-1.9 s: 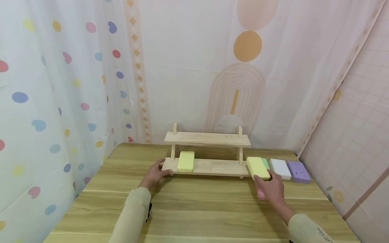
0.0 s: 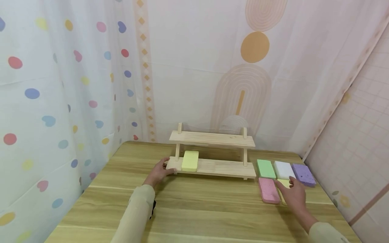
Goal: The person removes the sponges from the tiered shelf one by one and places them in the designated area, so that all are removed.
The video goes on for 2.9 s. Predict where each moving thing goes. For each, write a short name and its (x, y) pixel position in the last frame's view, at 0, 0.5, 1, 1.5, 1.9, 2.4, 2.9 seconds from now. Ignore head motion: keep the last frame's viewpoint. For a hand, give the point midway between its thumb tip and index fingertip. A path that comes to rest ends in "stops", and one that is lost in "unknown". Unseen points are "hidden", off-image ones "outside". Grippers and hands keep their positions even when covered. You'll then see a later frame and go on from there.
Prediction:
yellow sponge: (190, 161) (190, 161) (190, 161) (191, 160) (195, 160) (226, 168) (282, 175)
right hand: (271, 178) (227, 162) (188, 162) (182, 163) (186, 165) (219, 173) (274, 181)

